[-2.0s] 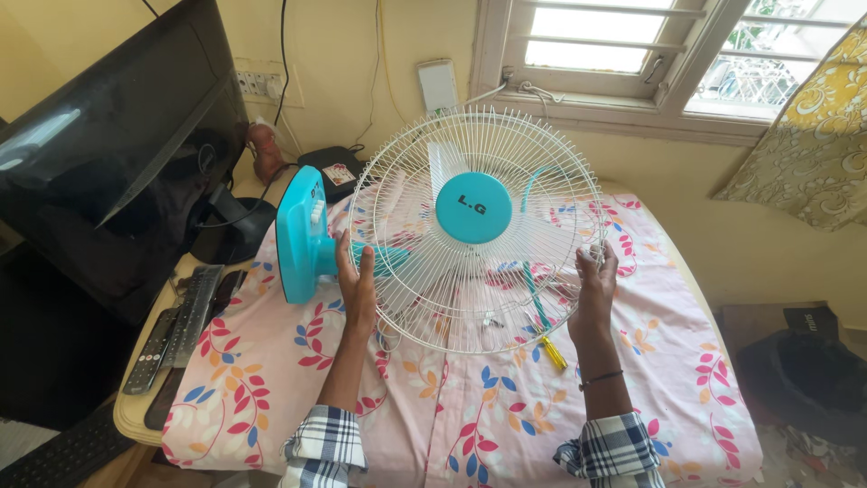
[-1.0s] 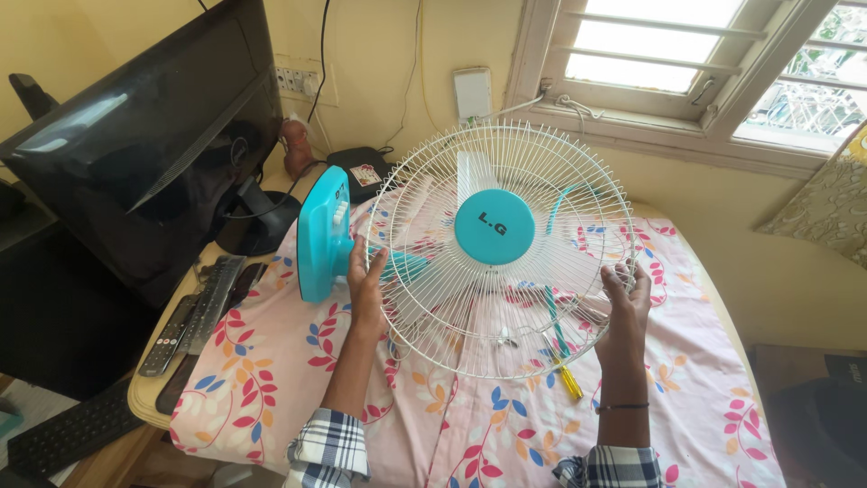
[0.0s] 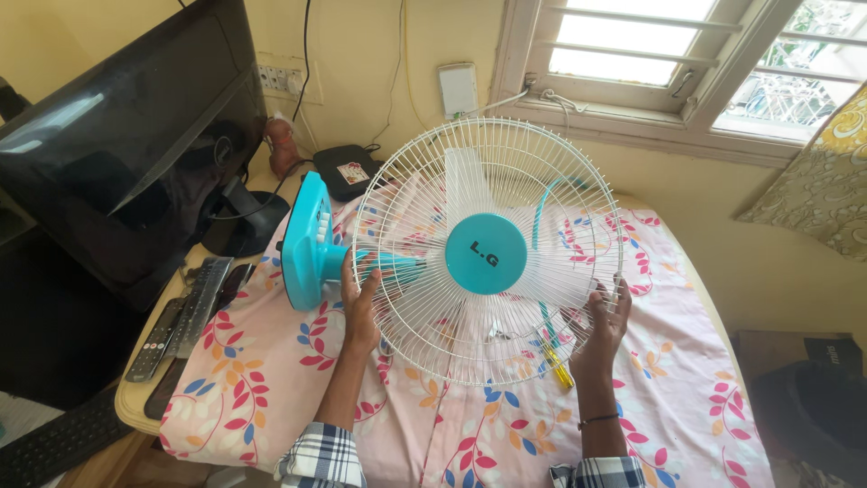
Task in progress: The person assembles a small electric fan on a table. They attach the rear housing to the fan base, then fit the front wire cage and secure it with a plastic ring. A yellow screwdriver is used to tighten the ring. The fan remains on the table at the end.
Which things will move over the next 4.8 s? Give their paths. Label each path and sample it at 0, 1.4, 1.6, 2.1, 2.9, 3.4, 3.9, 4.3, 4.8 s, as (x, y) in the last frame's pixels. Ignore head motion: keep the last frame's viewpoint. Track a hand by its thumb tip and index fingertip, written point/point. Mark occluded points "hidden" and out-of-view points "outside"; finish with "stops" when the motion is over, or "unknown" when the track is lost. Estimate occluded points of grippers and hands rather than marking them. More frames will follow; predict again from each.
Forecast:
white wire front fan cage with teal L.G hub: (485, 253) (480, 235) stops
teal plastic ring strip: (543, 306) (543, 306) (543, 306) (543, 306) (671, 212) (587, 157) (595, 239) (595, 178) (571, 101)
left hand: (375, 272)/(355, 248) (367, 258)/(351, 240) (366, 277)/(349, 260) (380, 304)/(344, 281) (410, 316)/(374, 291) (470, 336)/(452, 303) (440, 309)/(438, 288) (389, 278)/(390, 258) (323, 278)/(325, 261)
right hand: (594, 295)/(616, 275) (595, 283)/(607, 265) (616, 293)/(610, 275) (555, 318)/(557, 304) (612, 320)/(606, 318) (471, 356)/(472, 346) (463, 369)/(458, 353) (501, 350)/(498, 337) (544, 337)/(548, 325)

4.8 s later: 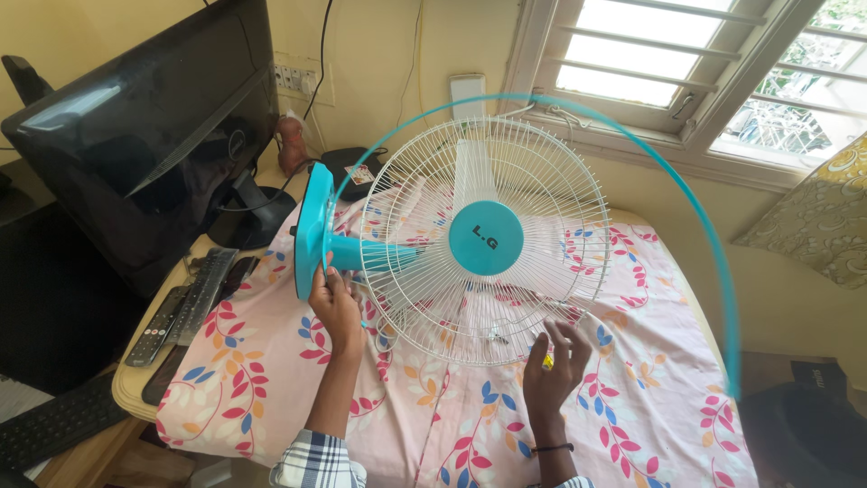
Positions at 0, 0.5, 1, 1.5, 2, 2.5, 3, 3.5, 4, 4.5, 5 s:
teal plastic ring strip: (583, 110) (520, 132) (526, 138) (534, 75) (555, 65) (561, 110) (554, 115) (541, 151) (553, 141) (562, 141) (567, 134)
left hand: (332, 266)/(336, 250) (338, 274)/(336, 256) (349, 273)/(345, 256) (357, 279)/(352, 259) (359, 286)/(355, 268) (360, 287)/(350, 265) (348, 298)/(353, 283) (338, 292)/(343, 280) (358, 285)/(361, 269) (357, 260)/(356, 257) (359, 260)/(359, 252)
right hand: (543, 335)/(548, 323) (604, 336)/(625, 320) (618, 329)/(631, 322) (616, 325)/(621, 316) (621, 319)/(613, 318) (618, 324)/(620, 310) (616, 320)/(620, 310) (608, 321)/(611, 310) (596, 314)/(597, 300) (603, 306)/(599, 301) (601, 310)/(605, 293)

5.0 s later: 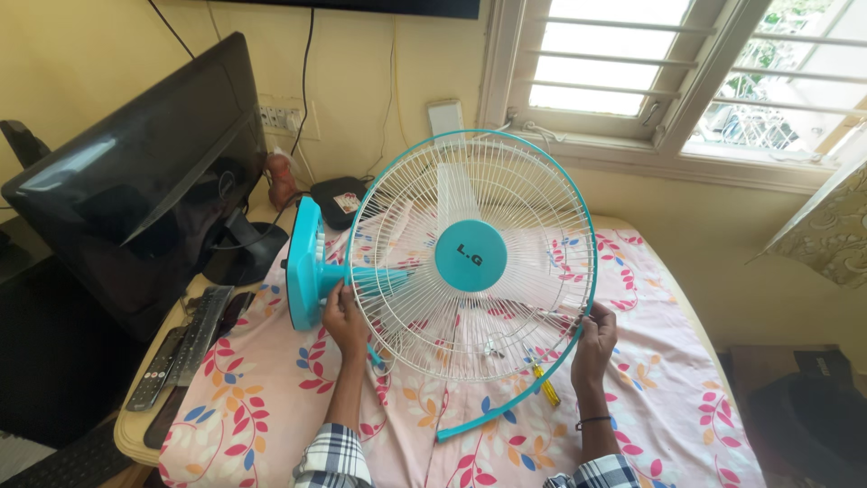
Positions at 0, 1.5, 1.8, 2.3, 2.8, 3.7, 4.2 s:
white wire front fan cage with teal L.G hub: (470, 256) (470, 256) (470, 256) (466, 275) (468, 265) stops
left hand: (347, 286)/(347, 278) (341, 286)/(342, 271) (339, 287)/(340, 271) (339, 288)/(337, 272) (336, 281)/(336, 267) stops
right hand: (588, 315)/(590, 298) (585, 296)/(589, 283) (584, 295)/(587, 281) (589, 296)/(590, 283) (595, 293)/(592, 280) (597, 300)/(586, 297) (591, 298)/(585, 295)

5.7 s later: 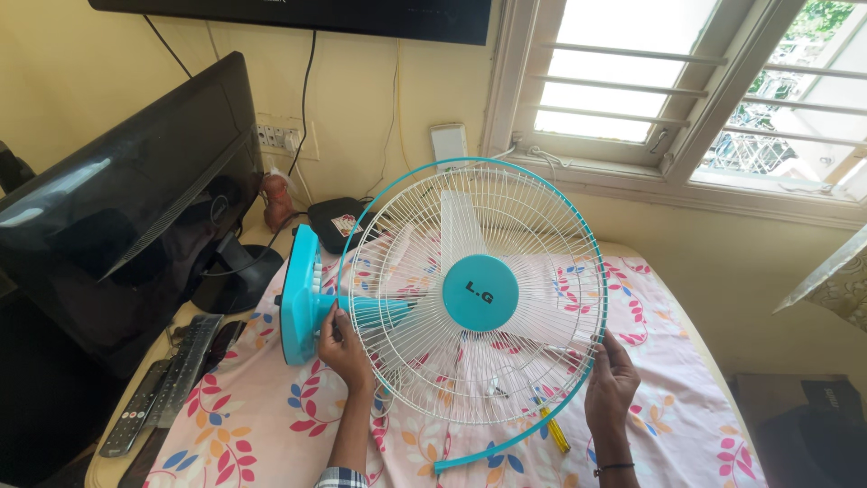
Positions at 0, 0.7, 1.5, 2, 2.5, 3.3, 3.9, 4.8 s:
white wire front fan cage with teal L.G hub: (480, 293) (477, 294) (479, 296) (479, 295) (479, 293) (479, 293) (478, 290) (476, 262)
left hand: (341, 313)/(338, 302) (342, 314)/(341, 304) (346, 315)/(346, 305) (347, 314)/(351, 308) (347, 311)/(357, 320) (330, 317)/(354, 315) (332, 323)/(358, 331) (359, 333)/(356, 304)

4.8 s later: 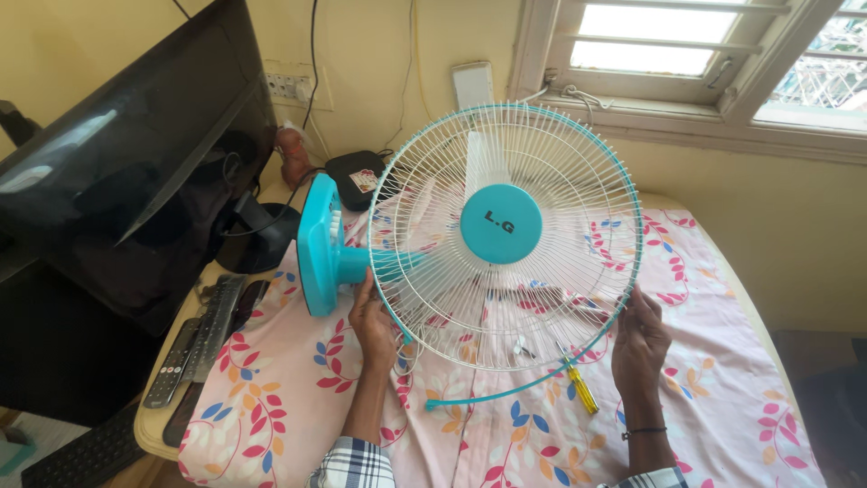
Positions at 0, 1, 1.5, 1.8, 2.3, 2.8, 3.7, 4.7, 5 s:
white wire front fan cage with teal L.G hub: (500, 224) (494, 214) (493, 205) (492, 201) (492, 196) stops
left hand: (377, 299)/(373, 269) (373, 288)/(370, 279) (374, 288)/(375, 283) (377, 289)/(376, 288) (387, 294)/(379, 292) stops
right hand: (628, 308)/(630, 285) (614, 306)/(619, 297) (605, 314)/(621, 287) (596, 314)/(613, 291) (589, 313)/(614, 285) (586, 312)/(600, 291) (598, 314)/(614, 287) (595, 317)/(615, 286) (592, 317)/(607, 288)

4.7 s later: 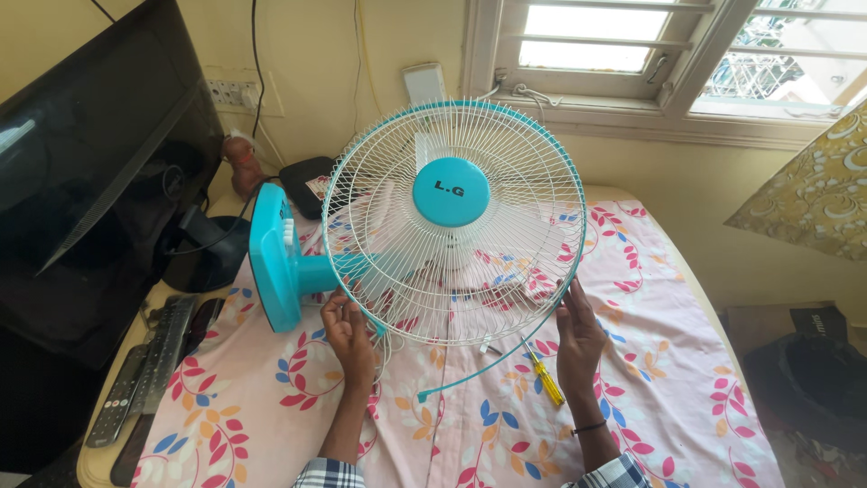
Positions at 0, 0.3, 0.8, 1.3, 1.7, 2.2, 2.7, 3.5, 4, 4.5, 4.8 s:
left hand: (355, 307)/(348, 301) (355, 309)/(347, 301) (354, 308)/(345, 299) (355, 307)/(343, 283) stops
right hand: (558, 311)/(575, 280) (555, 311)/(567, 281) (551, 315)/(564, 286) (552, 315)/(564, 291) stops

